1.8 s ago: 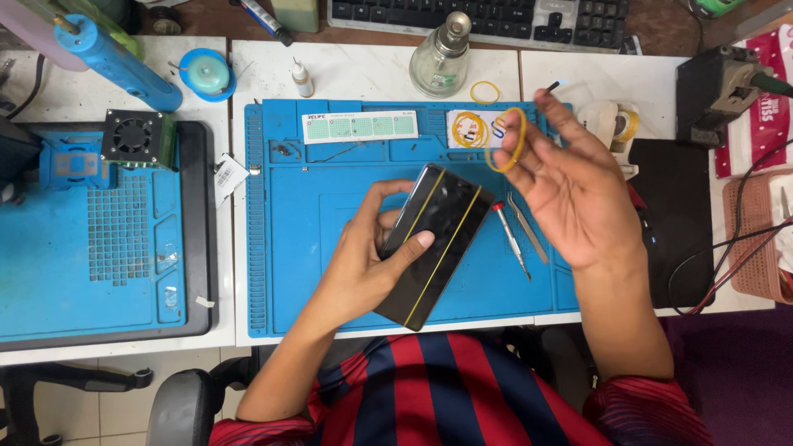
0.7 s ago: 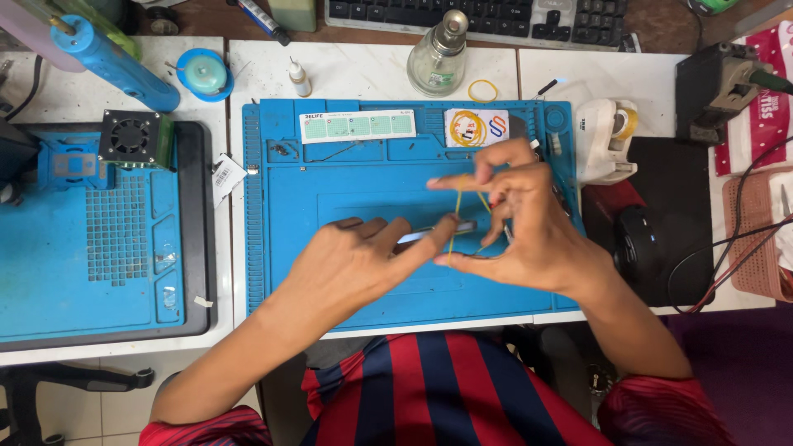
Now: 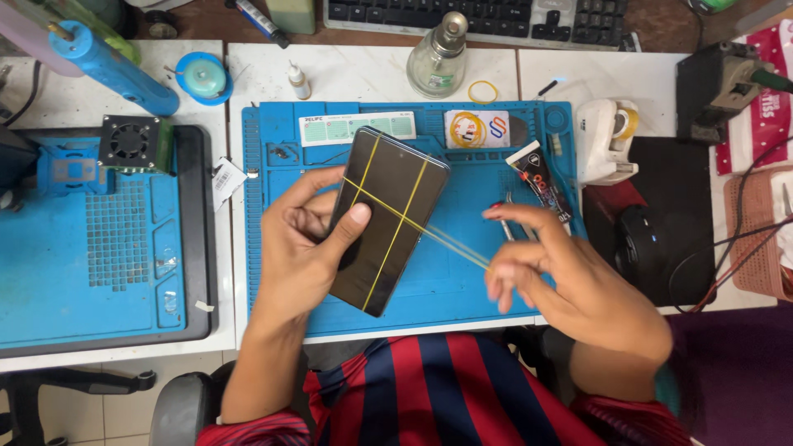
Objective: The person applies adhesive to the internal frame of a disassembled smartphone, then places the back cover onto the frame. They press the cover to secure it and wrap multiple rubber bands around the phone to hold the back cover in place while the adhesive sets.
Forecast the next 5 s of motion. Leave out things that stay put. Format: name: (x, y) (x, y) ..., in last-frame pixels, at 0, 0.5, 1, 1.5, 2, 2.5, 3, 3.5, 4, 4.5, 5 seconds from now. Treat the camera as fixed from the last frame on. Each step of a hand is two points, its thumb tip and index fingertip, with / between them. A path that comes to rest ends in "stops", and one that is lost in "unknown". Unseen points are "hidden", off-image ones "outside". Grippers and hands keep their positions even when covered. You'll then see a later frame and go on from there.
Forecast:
black smartphone: (385, 219) (425, 254) (418, 240) (410, 239) (384, 266) (378, 267) (381, 262) (373, 237) (391, 223) (413, 218) (410, 221)
yellow rubber band: (415, 224) (485, 224) (471, 220) (440, 224) (429, 247) (430, 249) (432, 237) (401, 195) (389, 162) (437, 184) (463, 209)
yellow rubber band: (483, 92) (483, 92) (483, 92) (483, 92) (483, 92) (483, 92) (483, 92) (483, 92) (475, 93) (520, 117) (471, 215)
left hand: (364, 206)/(362, 172) (411, 230)/(423, 206) (415, 255)/(416, 217) (404, 256)/(409, 210) (399, 254)/(396, 209) (392, 252)/(404, 208) (389, 244)/(407, 204) (365, 218)/(375, 178) (368, 221)/(380, 182) (397, 233)/(387, 184) (374, 247)/(415, 202)
right hand: (509, 273)/(503, 216) (591, 258)/(642, 126) (455, 218)/(529, 109) (478, 180)/(460, 161) (438, 296)/(424, 210) (448, 296)/(424, 197) (458, 281)/(427, 174) (519, 114)/(513, 97) (486, 101)/(475, 79) (553, 89)/(530, 80) (452, 251)/(469, 117)

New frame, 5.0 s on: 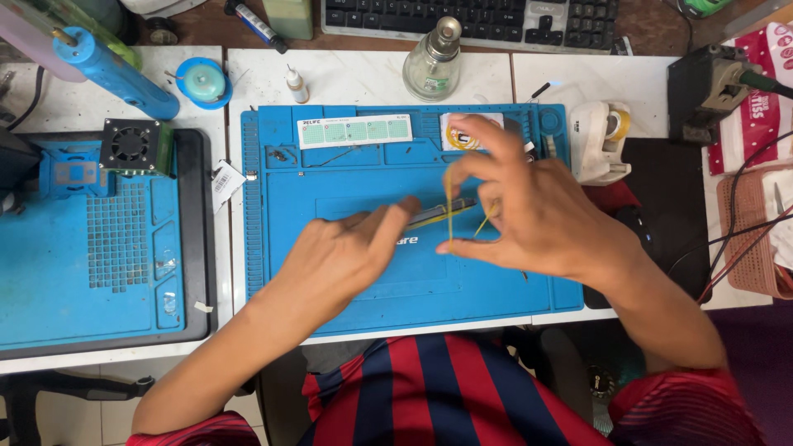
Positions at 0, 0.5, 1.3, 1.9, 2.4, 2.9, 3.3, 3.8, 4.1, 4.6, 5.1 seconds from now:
black smartphone: (406, 222) (411, 214) (407, 209) (430, 212) (414, 230) (409, 235) (417, 230) (422, 228) (419, 228) (424, 232) (424, 232)
yellow rubber band: (458, 208) (452, 202) (399, 155) (467, 189) (458, 193) (449, 197) (451, 204) (459, 202) (451, 199) (461, 209) (466, 210)
yellow rubber band: (465, 213) (432, 208) (462, 233) (462, 197) (418, 226) (394, 236) (396, 234) (403, 232) (398, 232) (403, 237) (407, 235)
left hand: (371, 248)/(411, 202) (387, 236)/(385, 210) (382, 218)/(391, 204) (415, 233)/(412, 193) (385, 257)/(418, 206) (384, 222)/(385, 200) (433, 302)/(389, 196) (420, 283)/(397, 185) (414, 280)/(394, 188) (417, 292)/(383, 205) (422, 298)/(385, 204)
right hand: (449, 250)/(462, 117) (447, 243)/(531, 20) (524, 239)/(631, 147) (484, 186)/(558, 83) (433, 205)/(429, 203) (442, 288)/(468, 164) (441, 269)/(470, 151) (455, 260)/(477, 145) (440, 264)/(460, 158) (450, 265)/(470, 191) (454, 269)/(478, 194)

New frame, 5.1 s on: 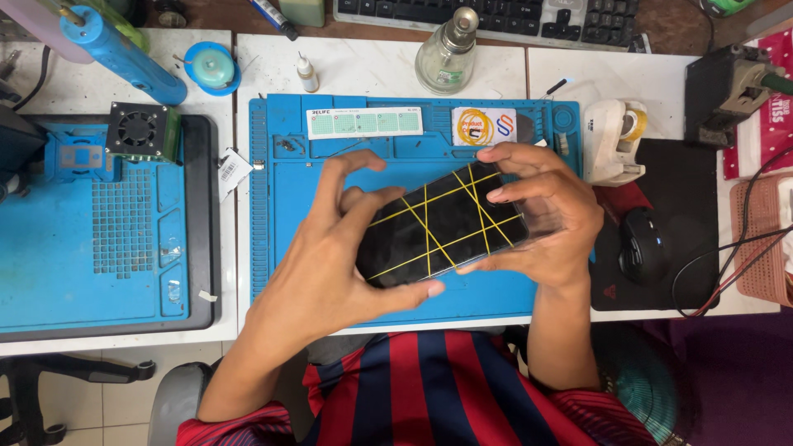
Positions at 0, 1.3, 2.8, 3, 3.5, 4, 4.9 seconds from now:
black smartphone: (436, 228) (442, 229) (352, 192) (345, 197) (342, 168) (389, 197) (437, 219)
yellow rubber band: (480, 208) (486, 213) (357, 141) (342, 142) (291, 129) (347, 191) hidden
yellow rubber band: (426, 230) (427, 234) (347, 200) (345, 197) (335, 177) (402, 202) hidden
yellow rubber band: hidden hidden (467, 123) (466, 124) (517, 105) (461, 197) (455, 211)
left hand: (431, 294)/(397, 198) (433, 292)/(394, 199) (357, 245)/(352, 174) (341, 228)/(357, 179) (359, 196)/(335, 161) (423, 213)/(390, 182) (419, 237)/(449, 206)
right hand: (464, 267)/(493, 192) (458, 267)/(502, 199) (470, 137)/(473, 129) (469, 133)/(472, 130) (528, 99)/(531, 73) (445, 214)/(469, 113) (447, 245)/(462, 111)

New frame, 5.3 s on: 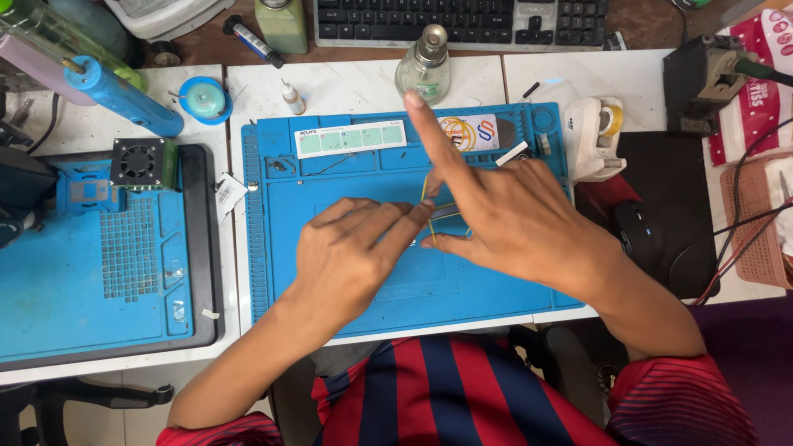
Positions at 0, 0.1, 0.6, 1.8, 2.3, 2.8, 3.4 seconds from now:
black smartphone: (421, 221) (417, 215) (371, 181) (400, 210) (396, 221) (403, 231) (397, 250)
yellow rubber band: hidden hidden (367, 249) (357, 237) (353, 277) (358, 284) hidden
yellow rubber band: hidden hidden (376, 213) (380, 226) (379, 244) (384, 245) (388, 260)
yellow rubber band: (429, 211) (432, 204) (418, 209) (408, 207) (402, 216) (412, 225) (417, 244)
left hand: (408, 237)/(426, 204) (407, 225)/(408, 200) (347, 185)/(334, 161) (396, 217)/(380, 185) (380, 212)/(364, 189) (391, 225)/(387, 187) (402, 240)/(385, 221)
right hand: (435, 247)/(431, 99) (441, 242)/(469, 74) (528, 276)/(592, 130) (464, 178)/(469, 139) (433, 246)/(457, 169) (434, 266)/(463, 153) (443, 279)/(420, 206)

